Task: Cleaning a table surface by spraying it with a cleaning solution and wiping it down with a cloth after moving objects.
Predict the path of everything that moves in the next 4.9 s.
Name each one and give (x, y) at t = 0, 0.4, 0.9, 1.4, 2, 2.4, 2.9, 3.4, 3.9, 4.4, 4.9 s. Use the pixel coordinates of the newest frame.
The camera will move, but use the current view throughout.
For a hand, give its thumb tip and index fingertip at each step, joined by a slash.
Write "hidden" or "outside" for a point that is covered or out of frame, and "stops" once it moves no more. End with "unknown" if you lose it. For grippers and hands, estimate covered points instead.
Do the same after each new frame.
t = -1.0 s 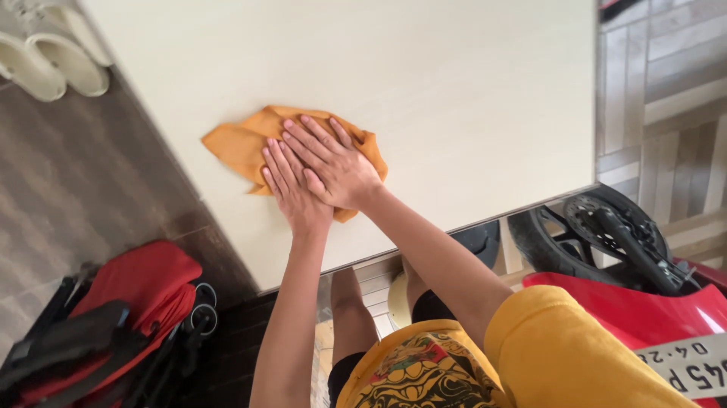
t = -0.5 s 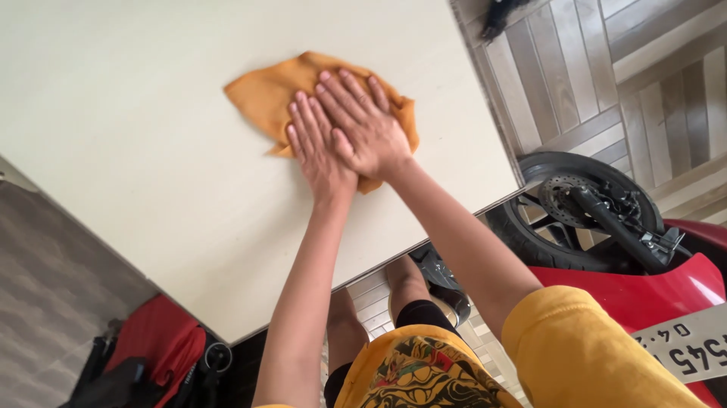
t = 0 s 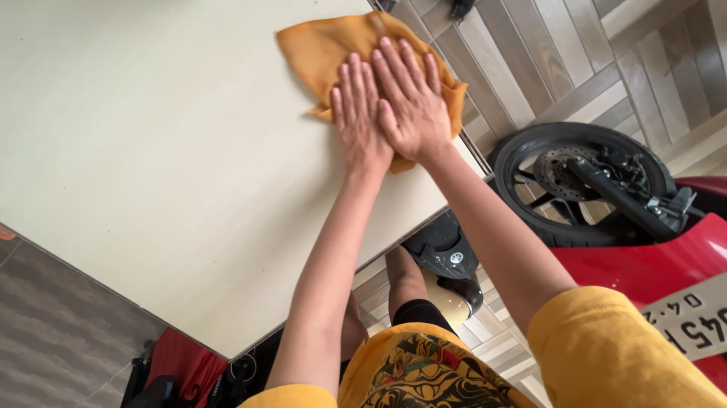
orange cloth: (373, 86) (418, 129) (345, 200) (248, 271) (220, 306) (229, 309) (250, 316) (318, 242) (386, 179) (412, 156) (309, 220)
left hand: (383, 101)/(364, 65) (421, 147)/(412, 111) (352, 211)/(339, 183) (262, 278)/(243, 256) (228, 313)/(202, 296) (232, 320)/(202, 306) (269, 319)/(238, 308) (332, 256)/(313, 233) (392, 194)/(387, 165) (413, 170)/(412, 136) (314, 232)/(300, 205)
right hand: (377, 100)/(378, 51) (414, 150)/(420, 103) (340, 217)/(336, 177) (251, 287)/(230, 258) (209, 327)/(185, 302) (211, 335)/(186, 313) (255, 335)/(229, 318) (327, 265)/(312, 235) (392, 201)/(389, 165) (411, 172)/(422, 133) (308, 230)/(299, 196)

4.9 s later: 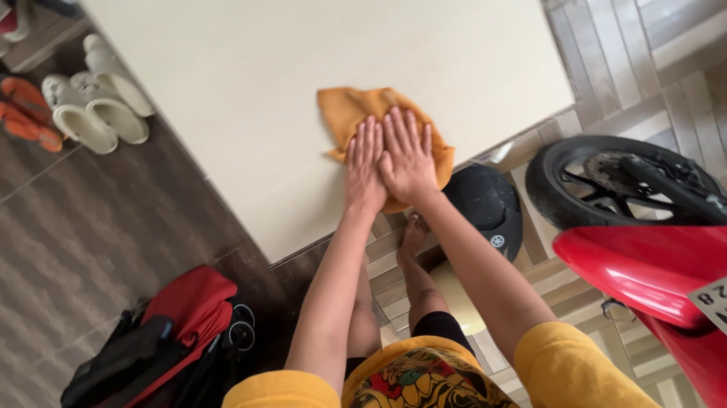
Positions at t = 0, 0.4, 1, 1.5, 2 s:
orange cloth: (384, 143) (291, 189) (291, 209) (295, 200) (283, 202)
left hand: (385, 157)/(379, 125) (302, 201)/(277, 175) (303, 222)/(271, 198) (297, 209)/(276, 188) (309, 224)/(304, 211)
right hand: (380, 154)/(381, 116) (293, 202)/(276, 169) (292, 223)/(272, 192) (350, 251)/(344, 215) (388, 301)/(356, 258)

